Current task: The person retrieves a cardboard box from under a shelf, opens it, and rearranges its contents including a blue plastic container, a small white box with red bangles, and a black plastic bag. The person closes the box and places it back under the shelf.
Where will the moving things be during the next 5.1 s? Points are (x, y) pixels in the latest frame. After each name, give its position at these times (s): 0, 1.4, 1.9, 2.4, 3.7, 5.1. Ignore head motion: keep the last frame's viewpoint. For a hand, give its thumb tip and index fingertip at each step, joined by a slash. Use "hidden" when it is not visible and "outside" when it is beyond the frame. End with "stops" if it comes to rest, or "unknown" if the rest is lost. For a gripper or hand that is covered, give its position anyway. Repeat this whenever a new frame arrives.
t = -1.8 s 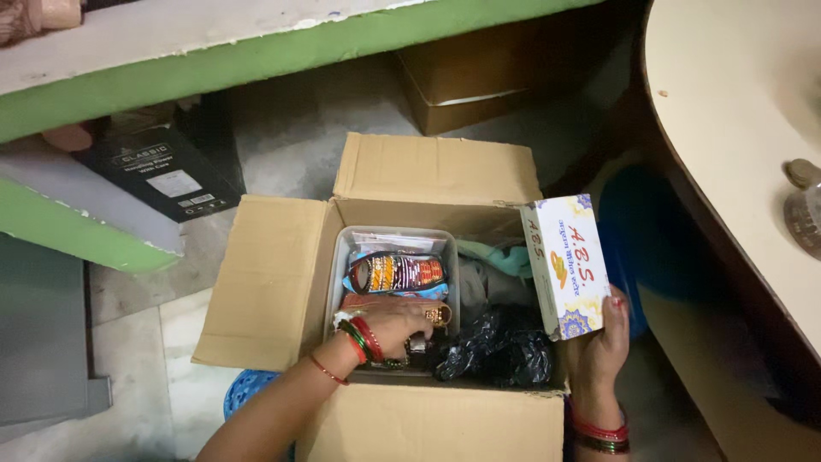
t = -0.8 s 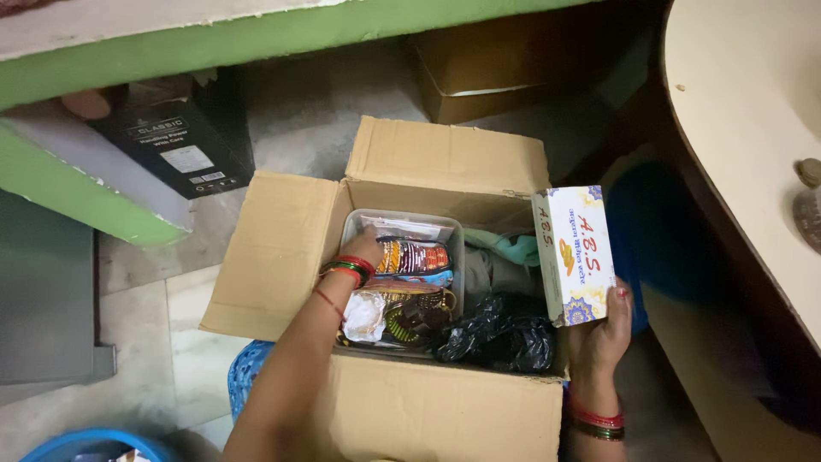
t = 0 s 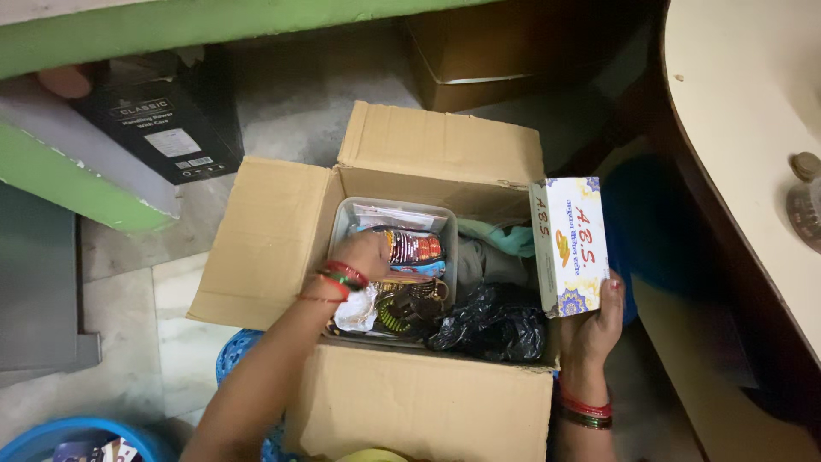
dark bangle bunch: (423, 303) (423, 303) (423, 303) (423, 303) (439, 227) (440, 239)
left hand: (380, 260)/(381, 257) (368, 214)/(366, 224) (377, 252)/(371, 234) (371, 240)/(371, 219) (447, 238)/(423, 215) (427, 229)/(429, 213)

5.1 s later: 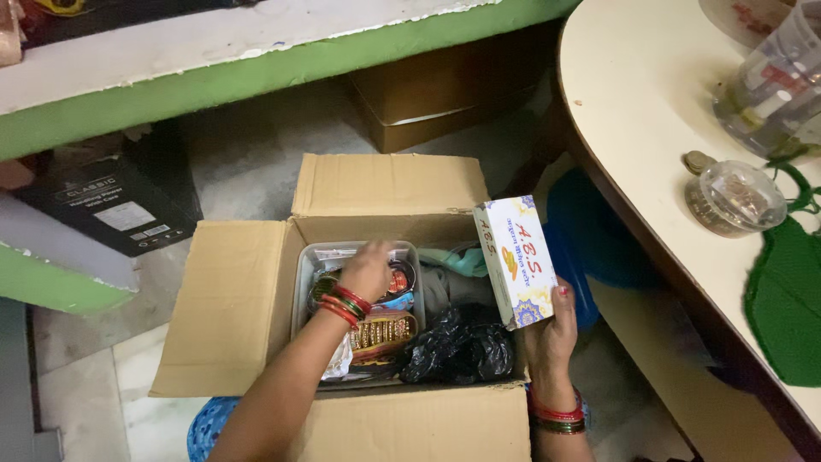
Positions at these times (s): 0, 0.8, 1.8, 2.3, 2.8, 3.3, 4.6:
small white A.B.S. box: (518, 262) (516, 262) (514, 261) (506, 256) (379, 280) (280, 317) (278, 319)
black plastic bag: (458, 348) (458, 348) (458, 348) (458, 348) (458, 348) (481, 345) (480, 347)
left hand: (392, 266)/(392, 250) (382, 260)/(387, 245) (394, 273)/(386, 255) (388, 252)/(382, 235) (312, 295)/(317, 265) (263, 321)/(278, 300) (263, 333)/(268, 306)
right hand: (563, 288)/(544, 273) (560, 289)/(543, 276) (560, 288)/(543, 273) (555, 284)/(541, 273) (437, 281)/(426, 272) (475, 394)/(467, 383) (347, 362)/(343, 348)

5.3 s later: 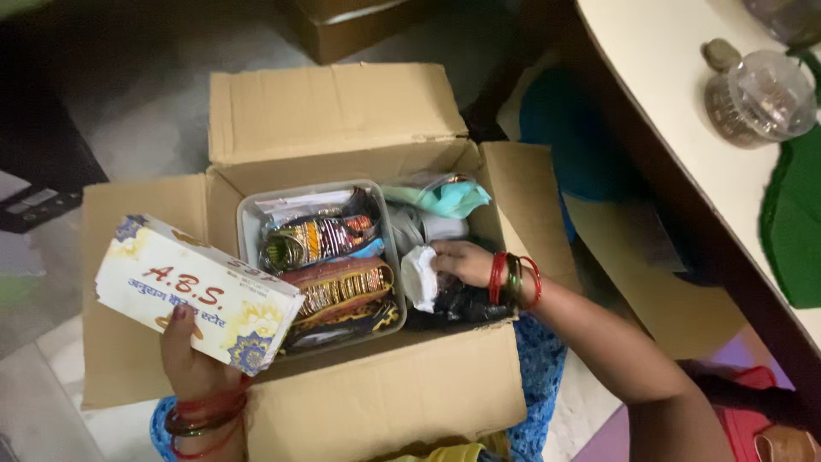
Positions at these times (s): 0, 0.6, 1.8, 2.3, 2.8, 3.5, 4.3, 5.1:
small white A.B.S. box: (199, 293) (211, 292) (209, 284) (186, 294) (193, 292) (172, 300) (187, 303) (190, 304)
blue plastic container lid: (558, 201) (558, 201) (558, 201) (558, 201) (587, 232) (458, 286) (328, 259) (335, 266)
crumpled white wrapper: (419, 277) (397, 281) (312, 217) (318, 236) (318, 236) hidden hidden hidden
left hand: (185, 312)/(197, 272) (192, 307)/(204, 272) (189, 297)/(210, 273) (175, 311)/(180, 270) (177, 302)/(186, 268) (144, 318)/(156, 269) (153, 319)/(171, 272) (159, 321)/(179, 273)
right hand: (432, 266)/(422, 261) (409, 259)/(410, 279) (312, 273)/(290, 220) (575, 196)/(570, 190) (580, 252)/(590, 241) (566, 243)/(589, 205) (378, 182)/(381, 155) (382, 196)/(397, 174)

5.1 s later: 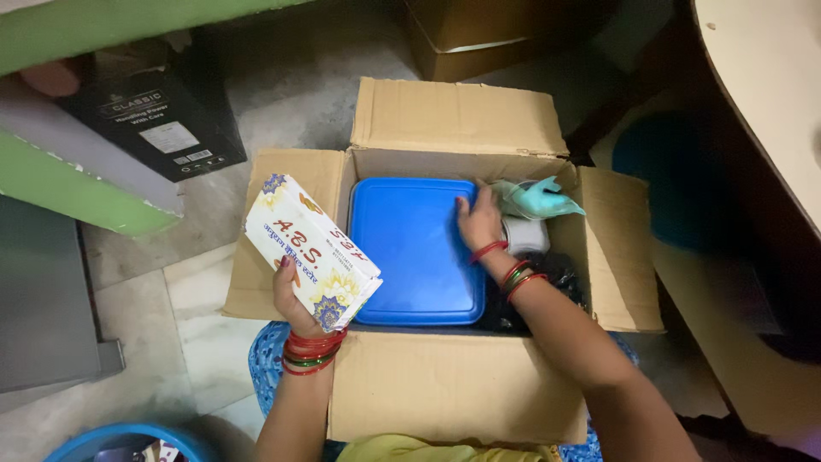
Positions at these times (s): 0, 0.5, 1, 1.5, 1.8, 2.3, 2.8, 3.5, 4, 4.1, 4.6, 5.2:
Patanjali cardboard box: (459, 250) (459, 250) (459, 250) (459, 250) (459, 250) (459, 250) (459, 250) (459, 250) (459, 250) (459, 250) (459, 250) (459, 274)
small white A.B.S. box: (312, 252) (315, 251) (324, 250) (395, 248) (380, 224) (379, 223) (391, 229) (391, 229) (391, 229) (391, 229) (391, 229) hidden
blue plastic container lid: (416, 252) (412, 252) (418, 256) (468, 294) stops
black plastic bag: (539, 293) (539, 293) (539, 293) (539, 293) (539, 293) (539, 293) (499, 298) (540, 311) stops
teal plastic bag: (539, 199) (539, 199) (539, 199) (539, 199) (539, 199) (516, 209) (534, 209) (512, 213) (532, 207) stops
left hand: (287, 261)/(302, 227) (290, 259)/(304, 227) (302, 258)/(320, 233) (393, 248)/(356, 200) (406, 286)/(407, 225) (396, 278)/(397, 221) (479, 273)/(486, 220) (517, 239)/(513, 212) (420, 250)/(417, 215) (405, 273)/(409, 238) (327, 256)/(292, 222) (407, 336)/(396, 294)
right hand: (463, 199)/(480, 181) (404, 244)/(419, 196) (373, 305)/(358, 253) (410, 237)/(413, 218) (404, 235)/(405, 213) (520, 234)/(533, 213) (504, 304)/(504, 289) (550, 309)/(560, 293) (766, 150)/outside (769, 144)/outside (641, 297)/(676, 278) (558, 320)/(585, 287)

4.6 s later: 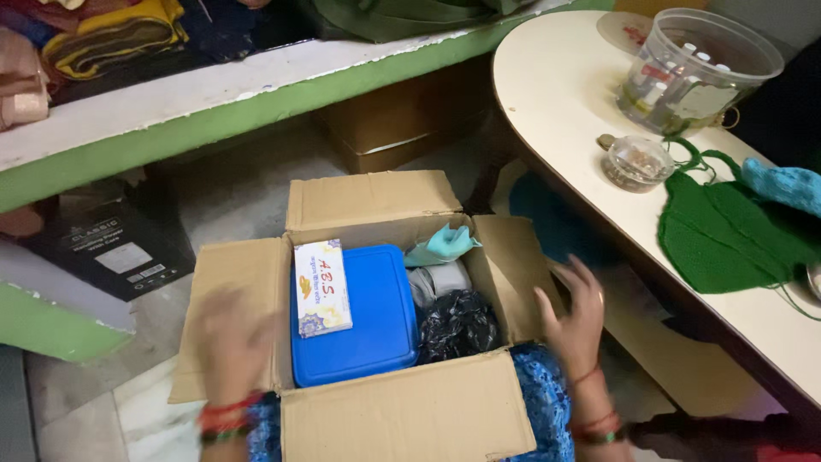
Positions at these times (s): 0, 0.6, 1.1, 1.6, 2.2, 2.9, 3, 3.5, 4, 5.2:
Patanjali cardboard box: (387, 305) (389, 312) (389, 316) (386, 299) (382, 305) (336, 259) (318, 238) (289, 193) hidden (280, 162)
left hand: (276, 322)/(241, 298) (351, 375)/(336, 339) (252, 396)/(254, 371) (321, 312)/(296, 281) (294, 235)/(299, 245) (296, 362)/(276, 311) (279, 332)/(257, 285) (233, 207)/(212, 180) (229, 194)/(203, 176) (312, 296)/(295, 273)
right hand: (539, 297)/(559, 276) (476, 331)/(489, 298) (473, 349)/(468, 316) (445, 383)/(449, 327) (440, 387)/(448, 330) (423, 292)/(435, 244) (403, 268)/(412, 221) (350, 146)/(350, 138) (360, 172)/(362, 164) (448, 303)/(471, 290)

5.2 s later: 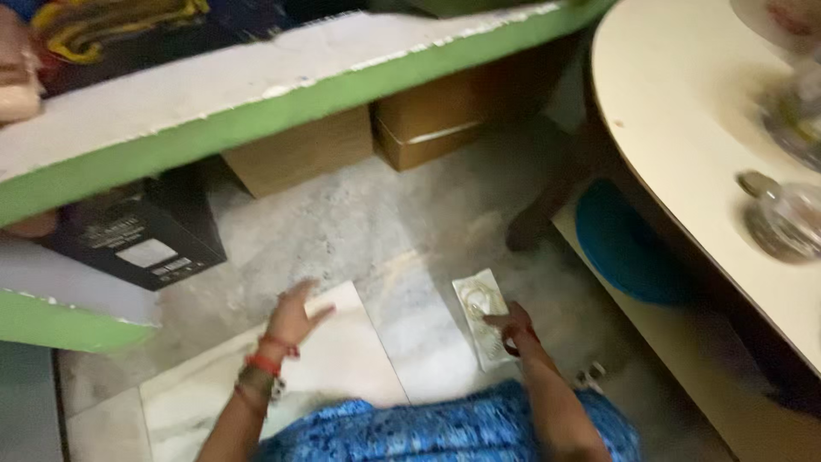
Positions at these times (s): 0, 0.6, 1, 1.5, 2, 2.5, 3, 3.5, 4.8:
Patanjali cardboard box: (301, 151) (306, 161) (309, 167) (313, 175) (331, 268) (340, 317) (344, 353) (349, 352) (343, 377)
flat clear jewelry packet: (485, 317) (485, 317) (485, 317) (485, 317) (485, 317) (485, 317) (485, 317) (576, 280) (340, 320)
left hand: (333, 309)/(315, 281) (222, 147)/(214, 154) (221, 161)/(216, 169) (233, 195)/(232, 206) (259, 352)/(228, 351) (256, 411)/(225, 400) outside (372, 405)/(363, 376) outside/(315, 385)
right hand: (483, 320)/(508, 305) (376, 114)/(385, 116) (407, 95)/(415, 101) (405, 140)/(408, 143) (470, 297)/(474, 305) (500, 316)/(498, 328) (505, 315)/(513, 324) (600, 296)/(617, 286) (356, 353)/(345, 325)

